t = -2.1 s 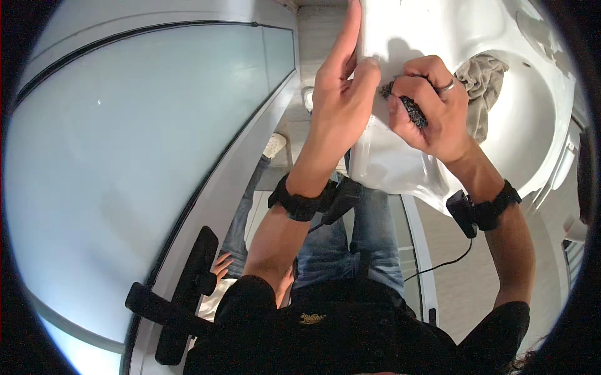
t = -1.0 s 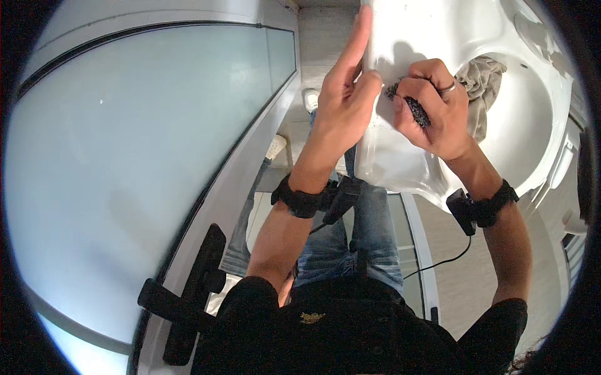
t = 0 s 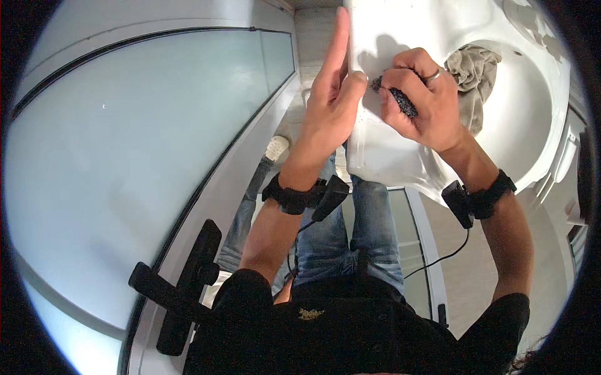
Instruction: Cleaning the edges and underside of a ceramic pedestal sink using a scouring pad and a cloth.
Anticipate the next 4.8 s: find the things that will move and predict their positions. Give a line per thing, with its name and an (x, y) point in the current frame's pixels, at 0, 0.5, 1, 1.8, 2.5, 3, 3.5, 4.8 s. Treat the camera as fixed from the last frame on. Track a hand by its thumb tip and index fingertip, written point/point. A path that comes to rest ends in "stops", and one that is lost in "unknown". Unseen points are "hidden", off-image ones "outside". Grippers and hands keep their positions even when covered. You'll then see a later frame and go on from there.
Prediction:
left hand: (358, 79)/(340, 15) (359, 78)/(332, 23) (353, 93)/(331, 38) (359, 94)/(333, 40) (356, 84)/(341, 33) (354, 84)/(334, 36) (359, 90)/(334, 38) (348, 98)/(331, 50)

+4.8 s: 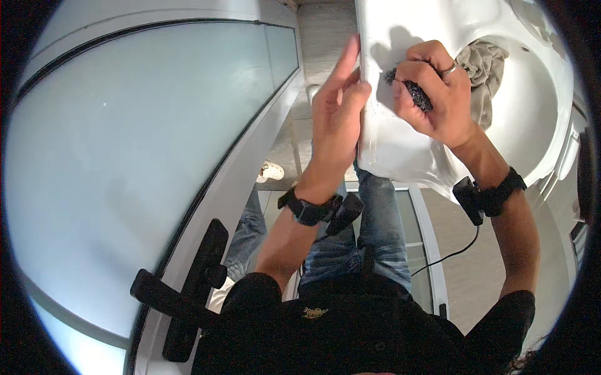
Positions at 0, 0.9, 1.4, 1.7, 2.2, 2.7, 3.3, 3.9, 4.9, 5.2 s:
steel wool scouring pad: (414, 92) (415, 91) (417, 93) (404, 108) (390, 85) (387, 106) (379, 114) outside outside outside
left hand: (363, 83)/(346, 36) (373, 86)/(350, 33) (376, 111)/(348, 57) (375, 114)/(353, 58) (403, 120)/(361, 51) (418, 142)/(366, 49) (409, 140)/(355, 50) (399, 98)/(325, 29) (354, 72)/(316, 48) (344, 57)/(315, 38)
right hand: (397, 85)/(397, 74) (398, 85)/(399, 74) (399, 89)/(400, 75) (390, 114)/(391, 101) (400, 97)/(391, 89) (402, 116)/(389, 110) (390, 127)/(377, 121) (347, 1)/outside outside outside

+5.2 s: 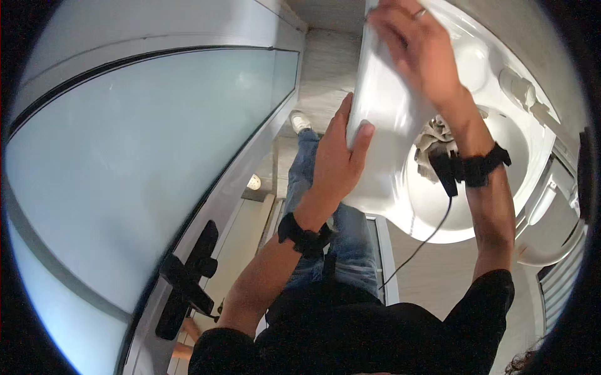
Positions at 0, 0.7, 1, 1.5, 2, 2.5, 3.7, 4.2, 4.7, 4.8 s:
steel wool scouring pad: (393, 28) (396, 44) (400, 39) (402, 32) (404, 15) (394, 59) (393, 53) (405, 12) (404, 40) (409, 23)
right hand: (383, 27)/(379, 21) (379, 38)/(376, 32) (386, 26)/(384, 20) (382, 26)/(379, 18) (381, 7)/(378, 2) (372, 47)/(369, 40) (370, 45)/(370, 38) (384, 11)/(385, 3) (386, 28)/(383, 21) (390, 13)/(387, 6)

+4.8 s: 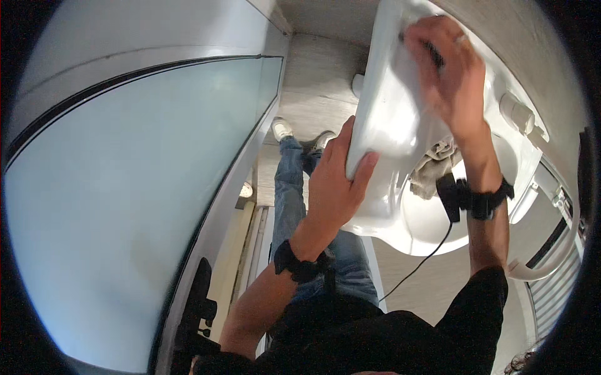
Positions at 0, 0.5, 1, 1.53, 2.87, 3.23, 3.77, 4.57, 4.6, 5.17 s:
steel wool scouring pad: (433, 53) (428, 59) (430, 45) (435, 34) (452, 58) (449, 57) stops
left hand: (377, 155)/(349, 117) (378, 157)/(351, 118) (380, 156)/(352, 117) (380, 155)/(353, 115) (393, 39)/(388, 39) (385, 29)/(389, 35) (372, 36)/(381, 39) (391, 36)/(381, 8) (392, 35)/(382, 8) (386, 39)/(379, 5)
right hand: (414, 40)/(413, 32) (408, 46)/(405, 42) (412, 34)/(407, 29) (408, 35)/(403, 29) (437, 38)/(443, 36) stops

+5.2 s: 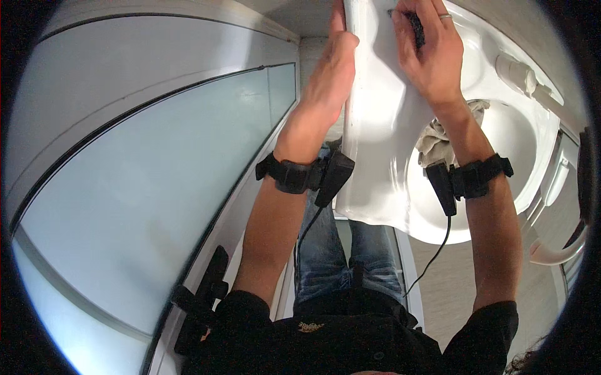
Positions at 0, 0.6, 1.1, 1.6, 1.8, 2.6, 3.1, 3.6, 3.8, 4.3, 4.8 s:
left hand: (352, 32)/(346, 1) (348, 34)/(338, 21) (346, 32)/(342, 25) (347, 29)/(342, 21) (349, 30)/(344, 22) (348, 31)/(345, 26) (344, 29)/(339, 18) (348, 29)/(339, 21) (350, 28)/(341, 18) (348, 23)/(339, 13) (357, 59)/(345, 40)

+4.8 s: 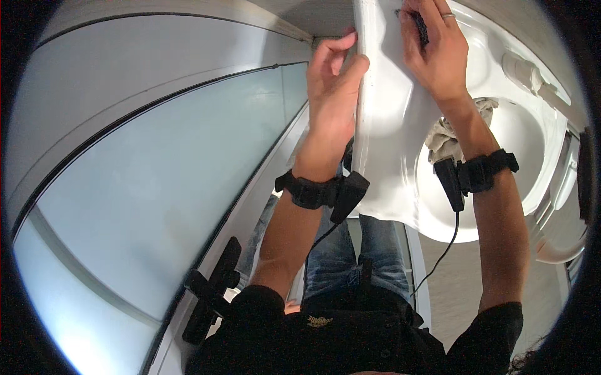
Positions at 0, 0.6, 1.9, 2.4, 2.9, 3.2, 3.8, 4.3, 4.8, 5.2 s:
steel wool scouring pad: (421, 28) (418, 28) (435, 31) (412, 138) (399, 137) (401, 117) (389, 137) (389, 140) (398, 114) (394, 160)
left hand: (368, 60)/(356, 41) (354, 63)/(358, 57) (381, 91)/(366, 52) (382, 143)/(364, 98) (382, 154)/(364, 123) (382, 154)/(366, 124) (378, 153)/(363, 123) (380, 153)/(361, 123) (386, 153)/(364, 121) (395, 161)/(364, 120)
right hand: (412, 17)/(412, 10) (412, 16)/(412, 9) (424, 15)/(425, 10) (400, 130)/(397, 123) (381, 128)/(379, 123) (384, 110)/(383, 106) (376, 131)/(372, 125) (373, 132)/(372, 127) (379, 108)/(374, 101) (381, 148)/(376, 142)

